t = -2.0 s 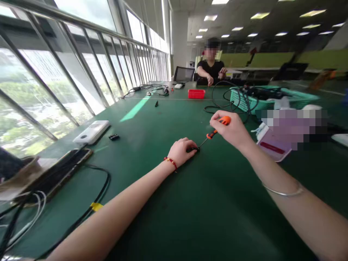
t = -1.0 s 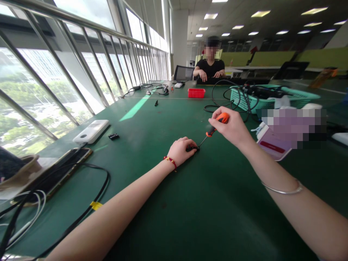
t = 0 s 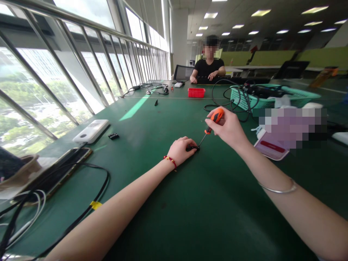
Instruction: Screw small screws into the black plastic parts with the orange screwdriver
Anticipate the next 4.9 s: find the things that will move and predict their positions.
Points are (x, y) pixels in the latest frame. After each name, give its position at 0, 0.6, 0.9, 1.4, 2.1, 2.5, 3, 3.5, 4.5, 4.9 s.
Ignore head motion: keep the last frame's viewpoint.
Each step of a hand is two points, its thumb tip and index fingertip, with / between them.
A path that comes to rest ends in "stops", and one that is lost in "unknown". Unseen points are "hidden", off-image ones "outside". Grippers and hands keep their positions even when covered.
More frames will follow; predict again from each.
right hand: (206, 121)/(210, 119) (207, 120)/(213, 120) (209, 120)/(215, 123) (212, 122)/(217, 125) (206, 119)/(211, 122) (204, 121)/(209, 125) (205, 123)/(208, 122) (202, 122)/(208, 123) (203, 123)/(208, 128) (200, 125)/(206, 118)

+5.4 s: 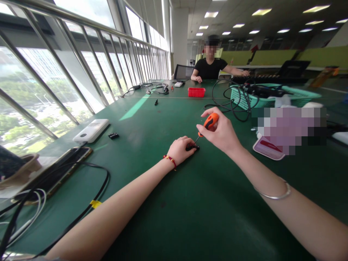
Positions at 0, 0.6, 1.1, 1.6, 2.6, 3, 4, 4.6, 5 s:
orange and black screwdriver: (204, 129) (205, 131) (206, 132) (204, 129) (204, 131) (205, 131) (205, 129) (202, 134) (220, 120)
right hand: (198, 127)/(203, 119) (198, 125)/(201, 122) (200, 126)/(207, 131) (199, 126)/(204, 120) (199, 127)/(204, 126) (198, 125)/(203, 125) (200, 124)/(206, 126) (196, 127)/(201, 122) (222, 108)/(219, 119)

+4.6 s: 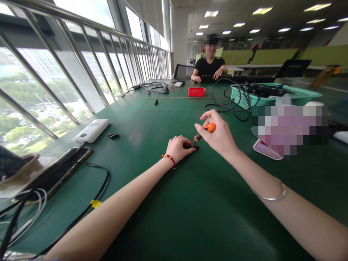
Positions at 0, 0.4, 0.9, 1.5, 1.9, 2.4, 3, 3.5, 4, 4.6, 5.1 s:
orange and black screwdriver: (202, 134) (220, 120) (201, 140) (201, 140) (201, 139) (202, 140) (201, 141) stops
left hand: (195, 149)/(191, 148) (194, 149)/(192, 148) (194, 147)/(194, 146) (196, 148)/(197, 147) (196, 147)/(197, 146) (197, 147)/(199, 147) (196, 148)/(197, 148) stops
right hand: (196, 127)/(201, 122) (222, 107)/(219, 119) (200, 147)/(198, 142) (202, 148)/(199, 146) stops

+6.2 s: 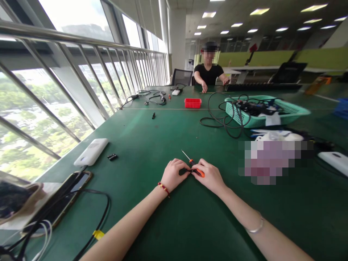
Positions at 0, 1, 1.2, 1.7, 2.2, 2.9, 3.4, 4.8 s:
orange and black screwdriver: (194, 164) (192, 165) (191, 164) (192, 164) (192, 165) (193, 164) (193, 164) (205, 157)
right hand: (194, 172)/(192, 170) (192, 172)/(190, 171) (192, 172)/(189, 171) (193, 172)/(190, 170) (193, 172)/(190, 170) (192, 173)/(190, 170) (193, 171)/(190, 169) (203, 147)/(207, 154)

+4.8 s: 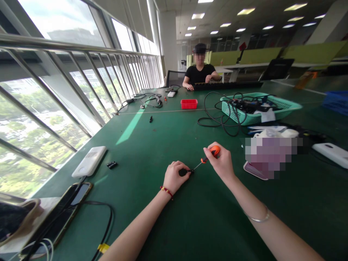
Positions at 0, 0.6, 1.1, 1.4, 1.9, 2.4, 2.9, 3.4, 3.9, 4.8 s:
orange and black screwdriver: (207, 158) (206, 159) (204, 158) (204, 160) (204, 159) (205, 159) (205, 160) (209, 160) (199, 160) (197, 163)
right hand: (204, 149)/(209, 155) (202, 153)/(204, 152) (201, 158)/(202, 152) (200, 155)/(203, 156) (201, 159)/(201, 155) (200, 159)/(202, 156) (200, 159)/(202, 157) (207, 150)/(206, 157) (196, 170)/(193, 166) (194, 172)/(193, 169)

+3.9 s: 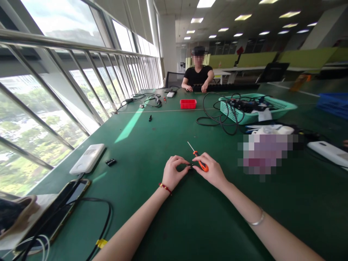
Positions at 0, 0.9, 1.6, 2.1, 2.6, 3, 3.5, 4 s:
orange and black screwdriver: (198, 157) (197, 160) (202, 155) (201, 156) (200, 157) (201, 157) (200, 157) (210, 154)
small black plastic part: (186, 167) (187, 167) (188, 171) (156, 172) (125, 177) (126, 177) (133, 176) (190, 168)
left hand: (189, 167)/(189, 166) (189, 167)/(189, 166) (191, 173)/(191, 172) (159, 174)/(158, 174) (126, 176)/(122, 175) (128, 177)/(124, 177) (138, 177)/(135, 176) (192, 171)/(193, 168)
right hand: (195, 167)/(193, 163) (193, 169)/(192, 165) (201, 159)/(197, 159) (199, 161)/(196, 161) (200, 161)/(196, 161) (200, 162)/(196, 161) (199, 162)/(196, 161) (208, 152)/(212, 154)

